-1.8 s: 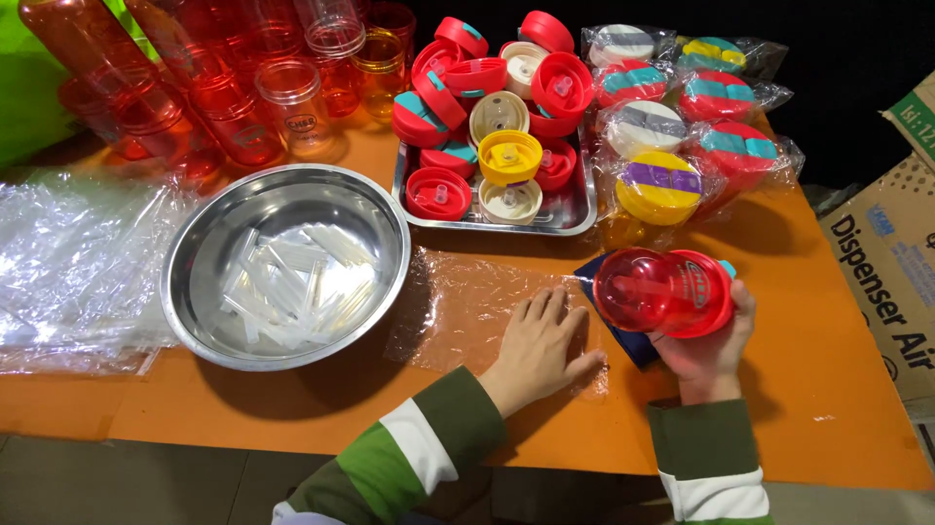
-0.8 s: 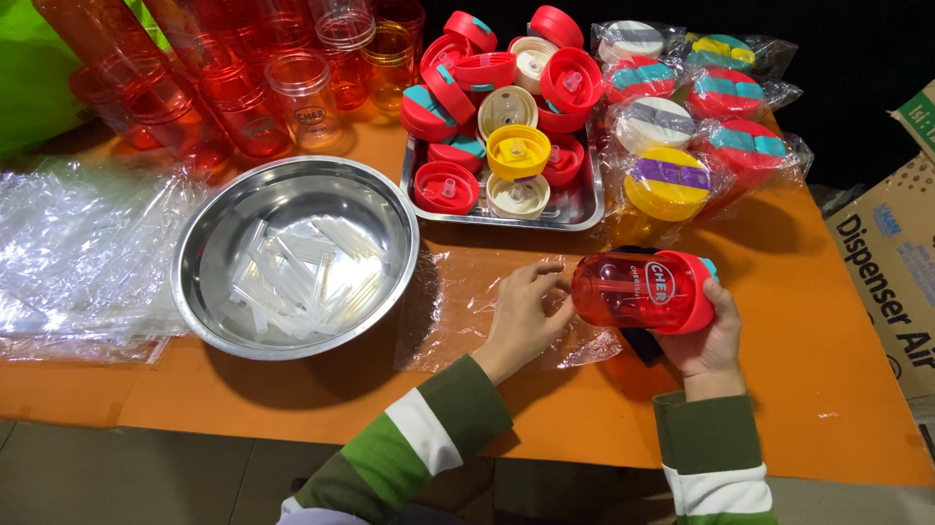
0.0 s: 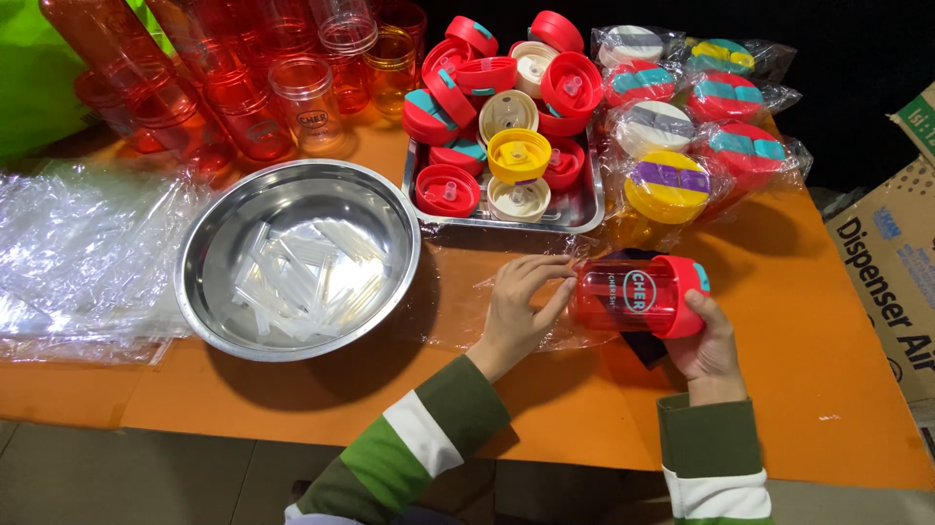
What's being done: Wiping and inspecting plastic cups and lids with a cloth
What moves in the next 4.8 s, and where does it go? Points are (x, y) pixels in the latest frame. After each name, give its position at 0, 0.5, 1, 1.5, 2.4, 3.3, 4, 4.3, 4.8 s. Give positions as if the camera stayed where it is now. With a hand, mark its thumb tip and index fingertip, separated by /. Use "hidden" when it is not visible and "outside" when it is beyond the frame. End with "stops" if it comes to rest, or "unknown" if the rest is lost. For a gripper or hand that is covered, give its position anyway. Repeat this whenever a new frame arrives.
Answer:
red plastic cup with red and teal lid: (640, 296) (631, 296) (621, 303) (617, 302) (618, 300) (617, 281) (589, 288) (571, 297) (578, 310)
clear plastic bag: (504, 300) (511, 299) (514, 300) (514, 292) (514, 284) (526, 244) (521, 244) (512, 237) (535, 224)
left hand: (573, 282)/(574, 280) (589, 308)/(589, 273) (589, 327)/(604, 288) (592, 339)/(614, 295) (592, 317)/(603, 278) (563, 275)/(544, 246) (573, 284)/(565, 257) (545, 271)/(549, 264) (575, 287)/(566, 255)
right hand: (687, 292)/(674, 263) (673, 287)/(659, 255) (652, 295)/(641, 267) (652, 299)/(641, 268) (645, 309)/(650, 265) (678, 292)/(656, 260) (600, 328)/(643, 275) (629, 333)/(618, 277) (614, 291)/(612, 279)

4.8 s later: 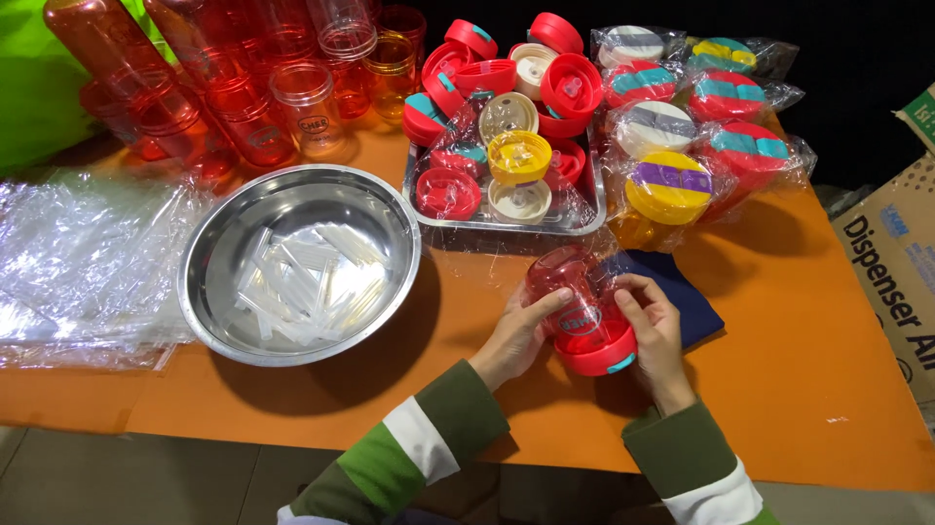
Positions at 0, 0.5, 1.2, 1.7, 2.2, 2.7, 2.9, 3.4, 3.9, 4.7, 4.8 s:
red plastic cup with red and teal lid: (581, 312) (587, 326) (577, 322) (570, 313) (572, 318) (564, 307) (561, 298) (562, 286) (593, 265) (598, 259) (599, 256)
clear plastic bag: (538, 226) (559, 235) (548, 239) (534, 238) (534, 238) (523, 231) (518, 227) (536, 222) (566, 212) (577, 209) (577, 208)
left hand: (578, 289)/(568, 256) (582, 311)/(571, 271) (555, 280)/(563, 271) (539, 274)/(564, 279) (534, 264)/(565, 271) (529, 267)/(559, 272) (521, 262)/(549, 267) (553, 268)/(570, 278) (571, 290)/(546, 260) (561, 311)/(557, 307) (554, 310)/(553, 304)
right hand: (617, 293)/(616, 280) (647, 278)/(640, 278) (628, 287)/(640, 272) (601, 294)/(602, 289) (604, 292)/(605, 291) (612, 298)/(615, 284) (619, 348)/(649, 283) (551, 346)/(608, 291) (581, 323)/(653, 274) (579, 316)/(655, 279) (585, 314)/(657, 279)

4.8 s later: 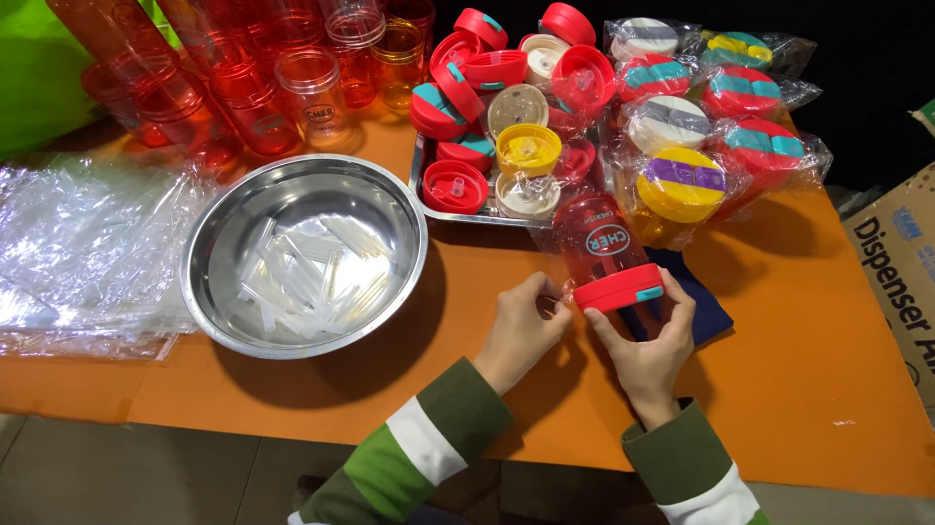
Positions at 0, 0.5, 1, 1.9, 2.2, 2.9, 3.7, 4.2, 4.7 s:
red plastic cup with red and teal lid: (606, 252) (613, 251) (610, 252) (579, 270) (572, 274) (566, 271) (577, 268) stops
clear plastic bag: (584, 203) (592, 202) (589, 204) (538, 213) (525, 219) (522, 226) (535, 230) stops
left hand: (559, 306)/(558, 300) (575, 303)/(555, 292) (558, 305)/(553, 301) (553, 253)/(554, 244) (561, 265)/(568, 258) (582, 284)/(563, 265) (598, 292)/(566, 260) (578, 275)/(562, 260) (576, 275)/(562, 259)
right hand: (590, 311)/(665, 276) (600, 308)/(670, 277) (600, 308)/(667, 281) (567, 338)/(642, 281) (568, 337)/(640, 280) (588, 319)/(631, 280) (597, 312)/(645, 283) (608, 312)/(653, 284) (609, 311)/(653, 285)

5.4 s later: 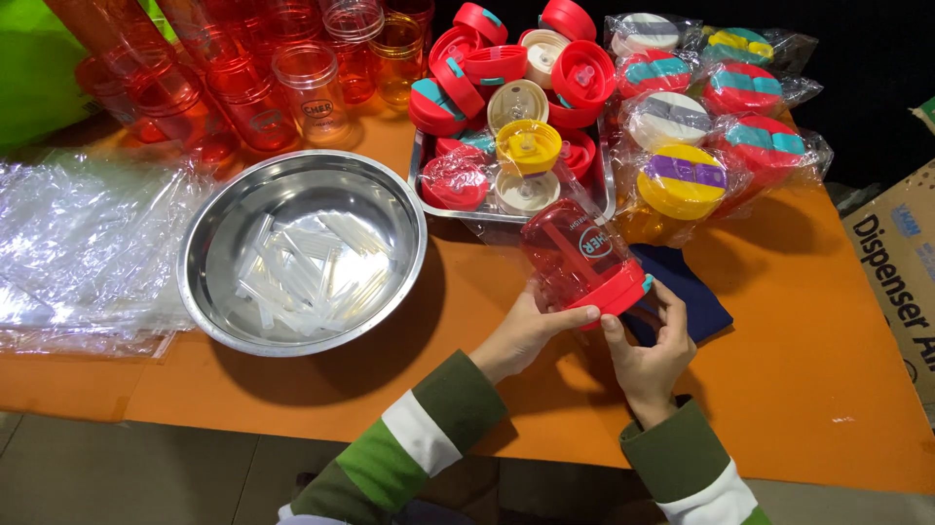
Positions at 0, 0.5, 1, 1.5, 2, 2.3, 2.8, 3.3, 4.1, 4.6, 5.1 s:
red plastic cup with red and teal lid: (583, 262) (568, 265) (556, 259) (561, 261) (546, 257) (559, 262) (561, 262) (561, 262) (543, 251) (550, 254) (555, 257)
clear plastic bag: (544, 223) (524, 228) (514, 228) (526, 233) (531, 242) (541, 242) (548, 248) (554, 253) (526, 241) (532, 243) (540, 244)
left hand: (605, 312)/(580, 264) (589, 282)/(573, 260) (584, 278)/(551, 255) (598, 296)/(567, 262) (567, 280)/(556, 270) (586, 299)/(577, 279) (586, 301)/(580, 281) (581, 288)/(581, 274) (588, 283)/(581, 262) (597, 299)/(578, 267) (594, 303)/(573, 267)
right hand: (604, 312)/(653, 283) (596, 321)/(638, 275) (559, 331)/(626, 270) (565, 334)/(629, 277) (592, 321)/(617, 272) (586, 311)/(618, 260) (592, 306)/(617, 258) (608, 299)/(625, 271) (563, 319)/(598, 286) (565, 330)/(622, 265) (561, 328)/(624, 272)

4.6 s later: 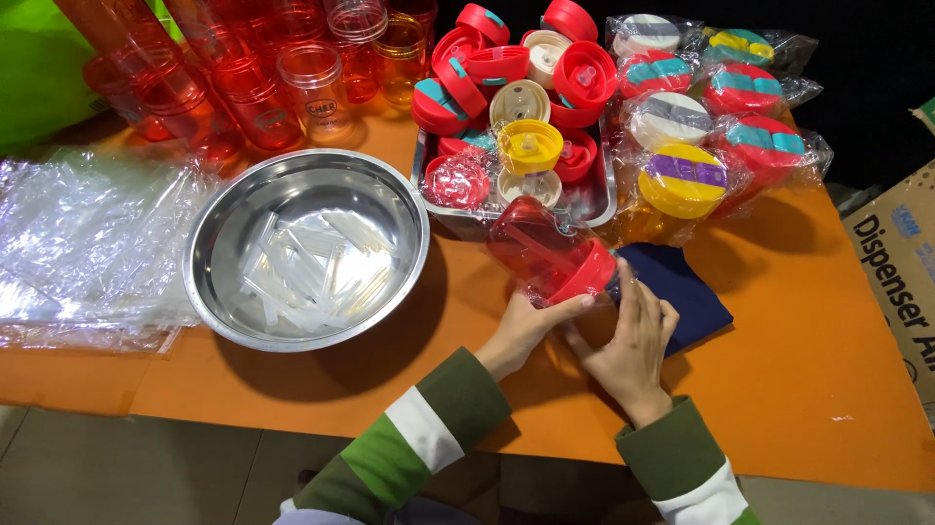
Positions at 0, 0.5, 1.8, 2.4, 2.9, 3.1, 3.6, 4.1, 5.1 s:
red plastic cup with red and teal lid: (551, 254) (555, 256) (550, 270) (561, 291) (561, 300) (564, 254) (552, 229) (548, 252) (541, 265)
clear plastic bag: (533, 242) (541, 243) (534, 270) (542, 302) (549, 316) (557, 270) (553, 240) (544, 264) (541, 275)
left hand: (597, 298)/(579, 266) (594, 302)/(573, 267) (583, 339)/(583, 341) (552, 298)/(528, 230) (563, 349)/(551, 273) (561, 304)/(540, 231) (572, 274)/(516, 212) (558, 250)/(545, 222) (536, 243)/(527, 200)
right hand: (565, 329)/(622, 264) (562, 327)/(624, 271) (609, 295)/(611, 291) (637, 296)/(636, 297) (632, 302)/(636, 308) (686, 299)/(698, 283) (575, 241)/(588, 202) (579, 256)/(566, 225) (601, 274)/(586, 212)

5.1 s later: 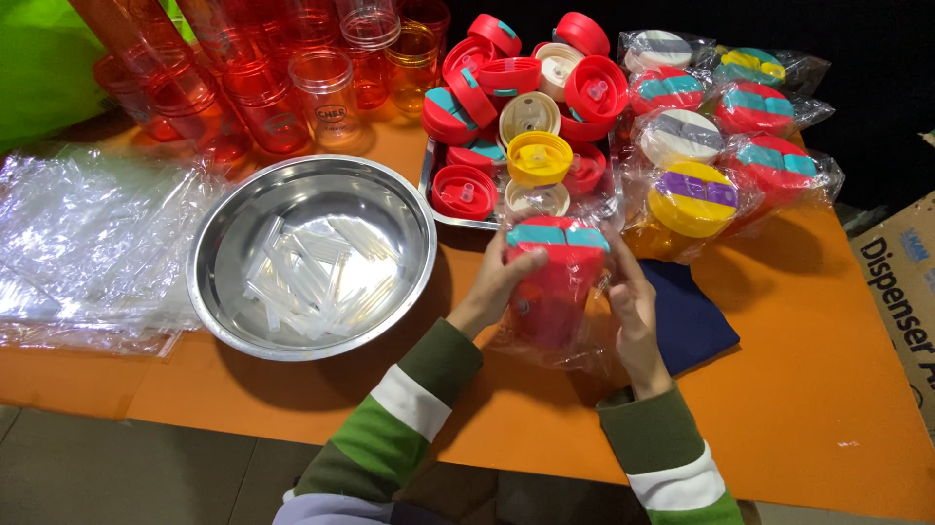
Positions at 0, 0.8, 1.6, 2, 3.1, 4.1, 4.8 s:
red plastic cup with red and teal lid: (555, 277) (550, 279) (612, 257) (615, 263) (592, 278) (559, 281) (558, 271)
clear plastic bag: (555, 287) (550, 279) (618, 243) (626, 246) (598, 262) (563, 267) (563, 256)
left hand: (552, 254)/(542, 211) (550, 235)/(547, 200) (568, 282)/(567, 246) (567, 290)/(566, 256) (571, 289)/(561, 226) (563, 304)/(564, 220) (562, 294)/(562, 211)
right hand: (618, 289)/(602, 225) (559, 310)/(564, 250) (621, 265)/(634, 232) (615, 263)/(633, 230) (577, 290)/(610, 248) (633, 262)/(637, 258) (680, 202)/(678, 197)

